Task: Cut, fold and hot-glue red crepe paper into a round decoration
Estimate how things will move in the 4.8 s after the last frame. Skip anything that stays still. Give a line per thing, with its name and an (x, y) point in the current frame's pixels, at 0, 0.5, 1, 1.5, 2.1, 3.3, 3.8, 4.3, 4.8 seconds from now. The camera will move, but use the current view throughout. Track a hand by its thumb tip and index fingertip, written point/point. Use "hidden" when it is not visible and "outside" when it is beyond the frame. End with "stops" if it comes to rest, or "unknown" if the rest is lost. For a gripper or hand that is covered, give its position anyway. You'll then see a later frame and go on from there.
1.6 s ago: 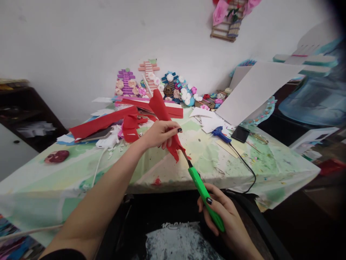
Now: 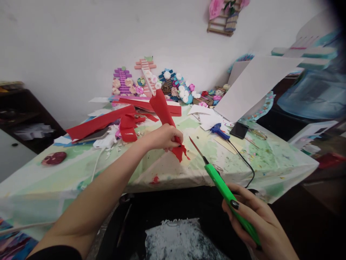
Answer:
green utility knife: (224, 191) (222, 197) (219, 195) (218, 194) (218, 194) (206, 140) (218, 155) stops
red crepe paper covered panel: (167, 121) (165, 120) (164, 121) (165, 122) (166, 123) (155, 129) (156, 144) (156, 145) (158, 147)
left hand: (178, 145)/(180, 147) (177, 145)/(179, 146) (176, 146)/(182, 146) (178, 147)/(184, 146) (179, 148)/(184, 148) (173, 137)/(174, 131) (167, 161)/(168, 147) (160, 162)/(163, 163) (159, 164)/(156, 168)
right hand: (231, 197)/(220, 185) (228, 201)/(217, 187) (220, 195)/(212, 186) (220, 195)/(211, 185) (221, 196)/(211, 184) (200, 157)/(205, 143) (184, 155)/(179, 154) (177, 157)/(175, 159) (170, 171)/(169, 166)

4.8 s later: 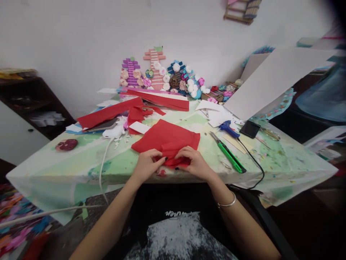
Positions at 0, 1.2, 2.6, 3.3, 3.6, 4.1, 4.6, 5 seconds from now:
left hand: (166, 157)/(164, 161) (166, 163)/(167, 162) (172, 159)/(168, 160) (175, 158)/(173, 153) (178, 154)/(175, 150) (174, 151)/(174, 149) (152, 146)/(151, 145) (174, 156)/(179, 152)
right hand: (177, 165)/(176, 160) (178, 156)/(180, 158) (190, 157)/(191, 158) (182, 154)/(186, 154) (181, 153)/(187, 153) (224, 147)/(224, 145) (227, 158)/(227, 155) (227, 155)/(226, 151)

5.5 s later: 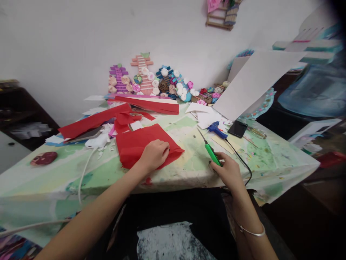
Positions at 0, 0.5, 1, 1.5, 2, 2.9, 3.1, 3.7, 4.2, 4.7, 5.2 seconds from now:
green utility knife: (213, 157) (220, 178) (221, 202) (216, 216) (213, 207) (202, 204) (202, 203) (200, 204) (198, 196) (202, 197) (207, 194)
red crepe paper covered panel: (147, 145) (146, 147) (152, 152) (153, 152) (153, 153) (153, 154) (152, 154) (153, 154) (153, 154) (152, 155) (150, 157)
left hand: (168, 149)/(168, 150) (183, 152)/(180, 153) (183, 166)/(183, 165) (181, 170)/(182, 174) (182, 170)/(184, 174) (179, 172)/(185, 168) (181, 170)/(182, 169) (183, 168)/(184, 168) (185, 169)/(186, 170) (186, 178)/(188, 170) (185, 182)/(189, 169)
right hand: (212, 162)/(212, 156) (220, 182)/(213, 178) (222, 215)/(212, 189) (223, 232)/(210, 203) (216, 218)/(206, 197) (207, 219)/(200, 199) (206, 217)/(200, 198) (202, 218)/(197, 199) (200, 209)/(197, 192) (206, 209)/(201, 195) (209, 202)/(207, 193)

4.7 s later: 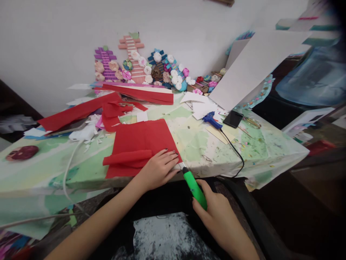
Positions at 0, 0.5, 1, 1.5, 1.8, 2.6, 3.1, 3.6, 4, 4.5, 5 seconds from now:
green utility knife: (194, 187) (199, 184) (205, 188) (203, 188) (205, 187) (205, 188) (205, 187) (209, 187) (212, 185) (214, 183) (217, 185)
left hand: (178, 169)/(180, 161) (177, 173)/(181, 161) (177, 173)/(179, 160) (176, 172)/(179, 160) (176, 171)/(179, 159) (176, 160)/(175, 159) (173, 159)/(173, 162) (173, 162)/(175, 162) stops
right hand: (198, 198)/(193, 185) (201, 192)/(199, 183) (209, 195)/(205, 184) (206, 198)/(204, 185) (208, 197)/(204, 186) (210, 200)/(208, 198) (211, 199)/(211, 198) (214, 197)/(210, 192) (220, 192)/(211, 182) (219, 191)/(211, 180) (223, 192)/(213, 180)

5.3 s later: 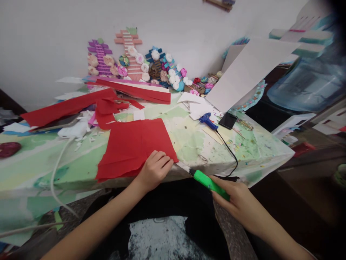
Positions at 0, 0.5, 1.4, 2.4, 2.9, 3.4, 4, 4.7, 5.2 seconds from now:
green utility knife: (208, 183) (214, 185) (213, 187) (206, 191) (203, 186) (204, 188) (199, 182) (201, 180) (202, 178)
right hand: (215, 191)/(205, 180) (220, 192)/(210, 179) (221, 196)/(210, 181) (212, 199)/(205, 195) (208, 195)/(202, 191) (208, 197)/(203, 196) (204, 190)/(197, 181) (208, 186)/(200, 175) (207, 184)/(200, 175)

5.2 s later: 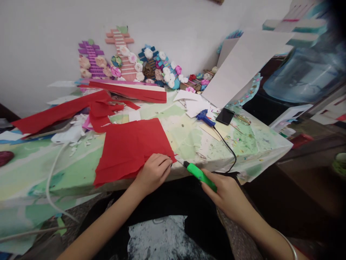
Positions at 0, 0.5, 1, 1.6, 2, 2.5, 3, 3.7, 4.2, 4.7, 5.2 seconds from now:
green utility knife: (200, 176) (205, 176) (210, 182) (200, 176) (199, 177) (198, 175) (194, 172) (196, 172) (200, 170) (200, 168) (203, 166)
left hand: (170, 164)/(174, 164) (171, 164)/(173, 161) (167, 154)/(169, 154) (167, 153)/(170, 153) (167, 153)/(170, 152) (171, 158)/(174, 157) (172, 160)/(174, 159) stops
right hand: (205, 182)/(198, 173) (210, 183)/(204, 175) (216, 189)/(206, 177) (205, 183)/(198, 180) (204, 185)/(198, 182) (203, 183)/(197, 175) (198, 179)/(194, 171) (201, 179)/(195, 170) (205, 176)/(198, 167) (203, 174)/(198, 165) (207, 173)/(201, 164)

